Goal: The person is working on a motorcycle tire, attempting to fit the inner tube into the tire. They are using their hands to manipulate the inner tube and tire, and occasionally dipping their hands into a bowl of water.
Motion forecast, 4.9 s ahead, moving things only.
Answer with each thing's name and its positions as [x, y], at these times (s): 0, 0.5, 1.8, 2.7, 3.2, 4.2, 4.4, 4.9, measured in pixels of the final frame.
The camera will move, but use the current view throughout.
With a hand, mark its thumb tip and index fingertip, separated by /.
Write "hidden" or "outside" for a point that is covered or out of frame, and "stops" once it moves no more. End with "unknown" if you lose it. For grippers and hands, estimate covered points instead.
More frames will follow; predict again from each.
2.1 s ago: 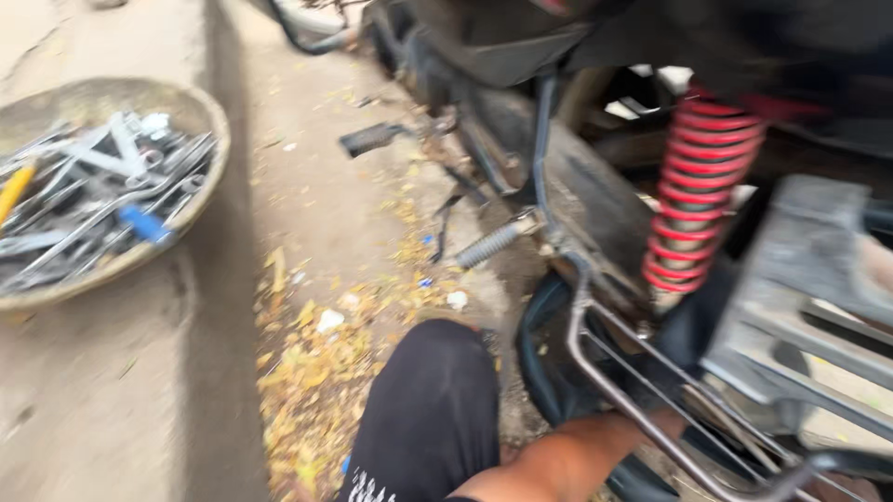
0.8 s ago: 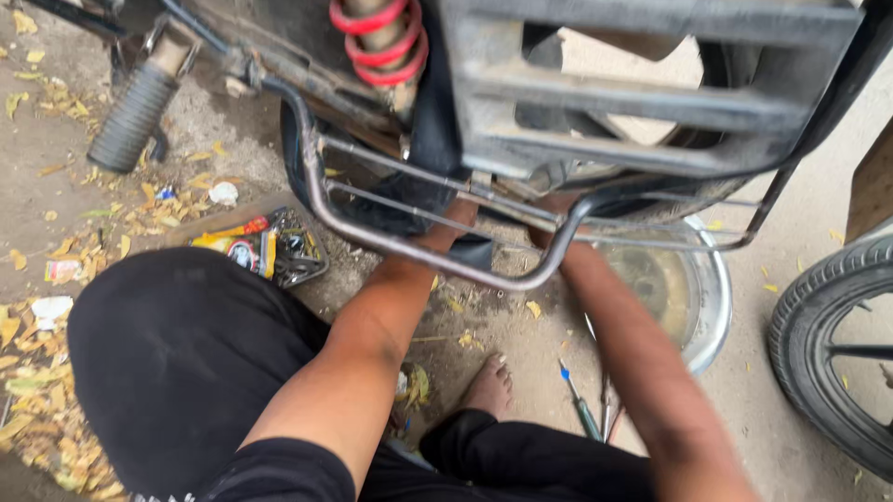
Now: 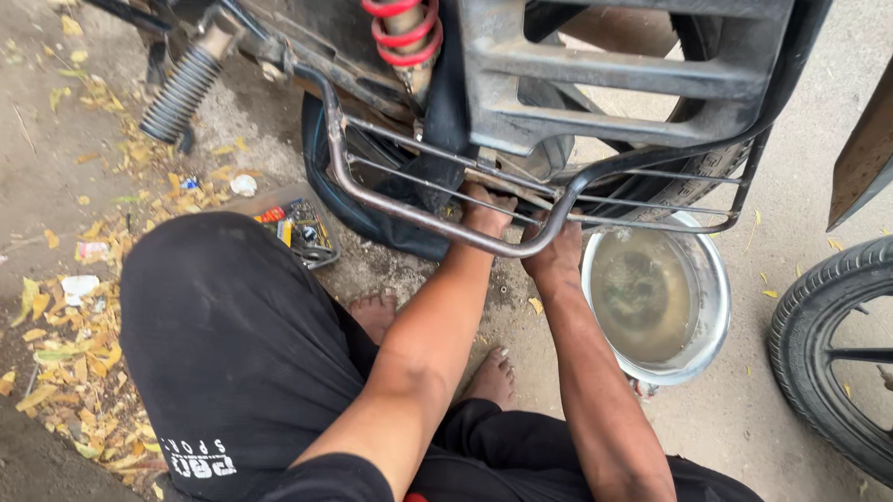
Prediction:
motorcycle rear wheel with tire: [600, 119] [600, 119] [600, 119] [600, 119] [634, 29] [613, 78] [602, 90] [607, 82]
left hand: [474, 166]/[497, 160] [491, 141]/[515, 132] [554, 184]/[569, 218] [479, 172]/[501, 174] [560, 179]/[586, 174] [512, 183]/[526, 181] [440, 169]/[450, 167] [522, 170]/[532, 168]
right hand: [533, 227]/[539, 227] [555, 211]/[556, 216] [645, 217]/[640, 211] [687, 199]/[655, 198] [801, 103]/[742, 90] [722, 157]/[693, 134] [593, 221]/[579, 213] [570, 210]/[567, 186]

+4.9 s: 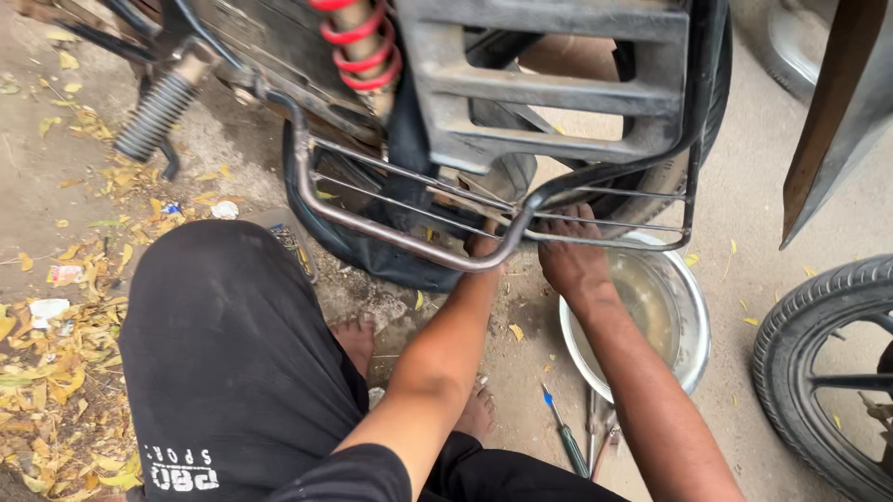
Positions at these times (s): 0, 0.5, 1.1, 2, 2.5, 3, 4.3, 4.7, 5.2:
black rubber inner tube: [391, 244] [391, 244] [391, 244] [391, 244] [401, 259] [496, 285] [524, 324] [541, 327] [588, 317]
motorcycle rear wheel with tire: [565, 112] [563, 131] [565, 135] [547, 119] stops
left hand: [499, 198]/[509, 197] [501, 226]/[506, 231] [472, 189]/[498, 188] [472, 189]/[497, 183] [402, 233]/[385, 224] [518, 252]/[525, 261] [474, 175]/[524, 181] [511, 241]/[530, 254] [519, 277]/[528, 314]
right hand: [544, 235]/[541, 213] [520, 238]/[529, 234] [515, 257]/[518, 234] [505, 250]/[512, 241] [470, 266]/[487, 244] [616, 270]/[605, 256] [571, 287]/[599, 271] [675, 245]/[647, 247] [775, 230]/[730, 223]

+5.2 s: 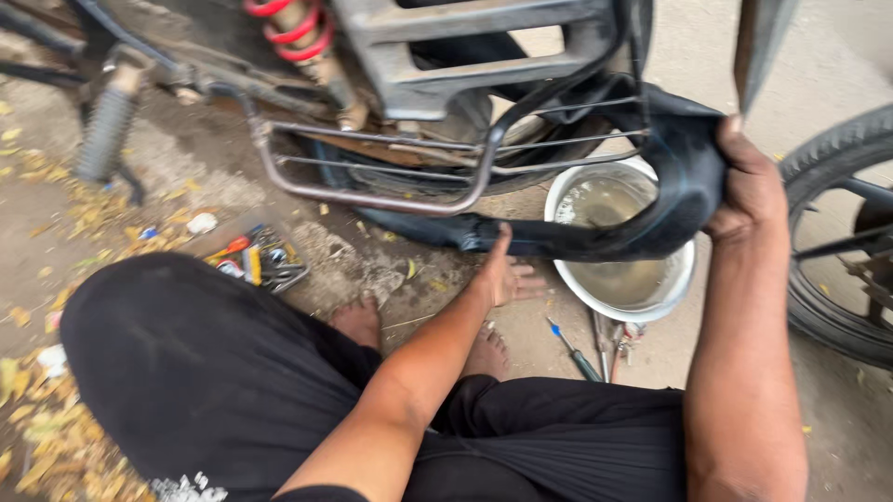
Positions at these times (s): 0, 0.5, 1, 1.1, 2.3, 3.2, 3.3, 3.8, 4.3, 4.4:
black rubber inner tube: [572, 240] [513, 169] [533, 171] [534, 174] [526, 153] [540, 147] [537, 153] [542, 168] [526, 142] [529, 138]
left hand: [503, 223]/[519, 258] [352, 177]/[365, 171] [472, 177]/[479, 186] [459, 164]/[463, 171] [482, 205]/[477, 191] [483, 204]/[451, 165] [478, 200]/[442, 164] [467, 193]/[458, 170] [460, 210]/[455, 190] [463, 211]/[457, 183]
right hand: [731, 115]/[689, 120] [645, 151]/[640, 155] [601, 181]/[606, 178] [582, 197]/[588, 199] [520, 184]/[514, 157] [515, 194]/[518, 185] [514, 197]/[516, 186] [530, 221]/[526, 211] [523, 181]/[515, 148] [521, 179]/[515, 153]

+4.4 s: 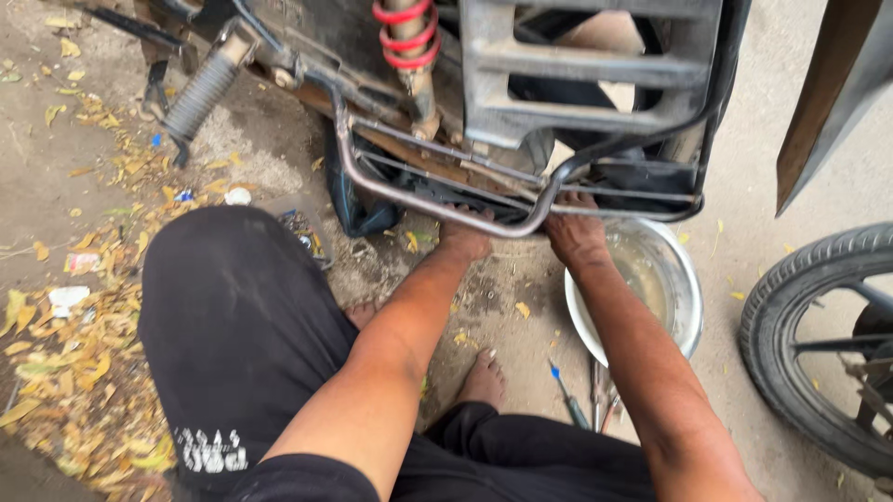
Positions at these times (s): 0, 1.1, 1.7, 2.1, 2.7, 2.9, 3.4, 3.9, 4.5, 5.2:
black rubber inner tube: [565, 184] [549, 208] [570, 200] [575, 184] [576, 201] [575, 202] [540, 208] [542, 190] [536, 208] [514, 197]
left hand: [487, 239]/[486, 212] [501, 240]/[489, 200] [497, 244]/[495, 200] [505, 254]/[497, 203] [504, 239]/[499, 209] [494, 242]/[491, 229] [437, 225]/[430, 207] [429, 241]/[425, 202] [459, 189]/[456, 193] [412, 209]/[404, 194]
right hand: [552, 221]/[551, 195] [607, 245]/[587, 241] [519, 242]/[533, 212] [556, 227]/[550, 204] [550, 245]/[553, 232] [550, 237]/[547, 217] [479, 217]/[483, 204] [497, 240]/[498, 219] [479, 236]/[480, 229] [471, 231]/[470, 224]

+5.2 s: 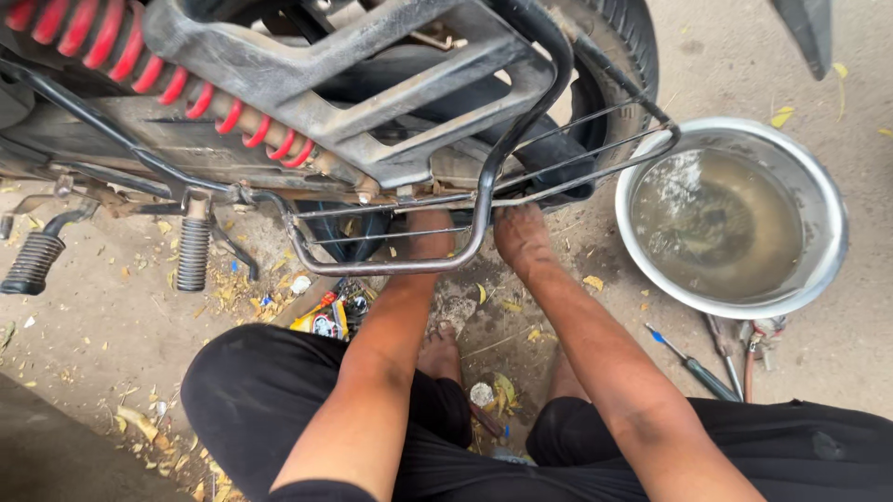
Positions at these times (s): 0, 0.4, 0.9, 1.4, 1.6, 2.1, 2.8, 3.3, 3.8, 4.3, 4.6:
black rubber inner tube: [537, 167] [533, 163] [533, 170] [547, 165] [546, 179] [534, 163] [521, 166] [539, 170] [534, 172] [521, 176] [519, 175]
left hand: [447, 224]/[435, 213] [462, 231]/[446, 221] [484, 180]/[473, 183] [475, 200]/[483, 198] [477, 193]/[487, 193] [477, 193]/[488, 194] [482, 184]/[495, 185] [477, 189]/[489, 191] [477, 195]/[489, 197] [477, 197]/[489, 200] [465, 190]/[478, 192]
right hand: [505, 223]/[504, 216] [503, 216]/[500, 207] [500, 225]/[506, 211] [487, 219]/[476, 217] [489, 199]/[483, 197] [486, 175]/[478, 172] [484, 182]/[479, 180] [474, 195]/[468, 192] [481, 184]/[477, 181] [479, 174]/[476, 173] [475, 148]/[473, 147]

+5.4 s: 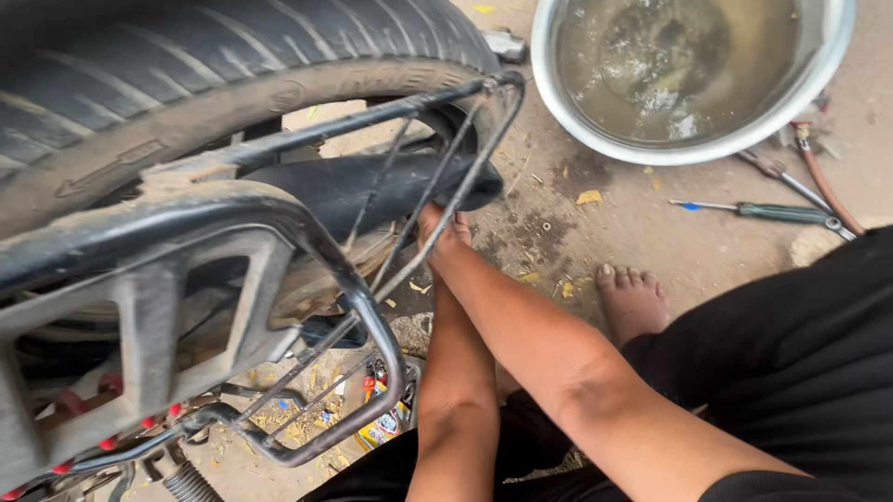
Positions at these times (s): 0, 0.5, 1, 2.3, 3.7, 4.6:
left hand: [409, 202]/[429, 187] [432, 211]/[451, 208] [494, 232]/[488, 212] [390, 174]/[366, 171] [363, 165]/[367, 141] [405, 160]/[391, 159]
right hand: [408, 205]/[414, 196] [545, 232]/[536, 213] [513, 217]/[513, 214] [516, 198]/[511, 206] [523, 192]/[514, 197] [532, 189]/[520, 192]

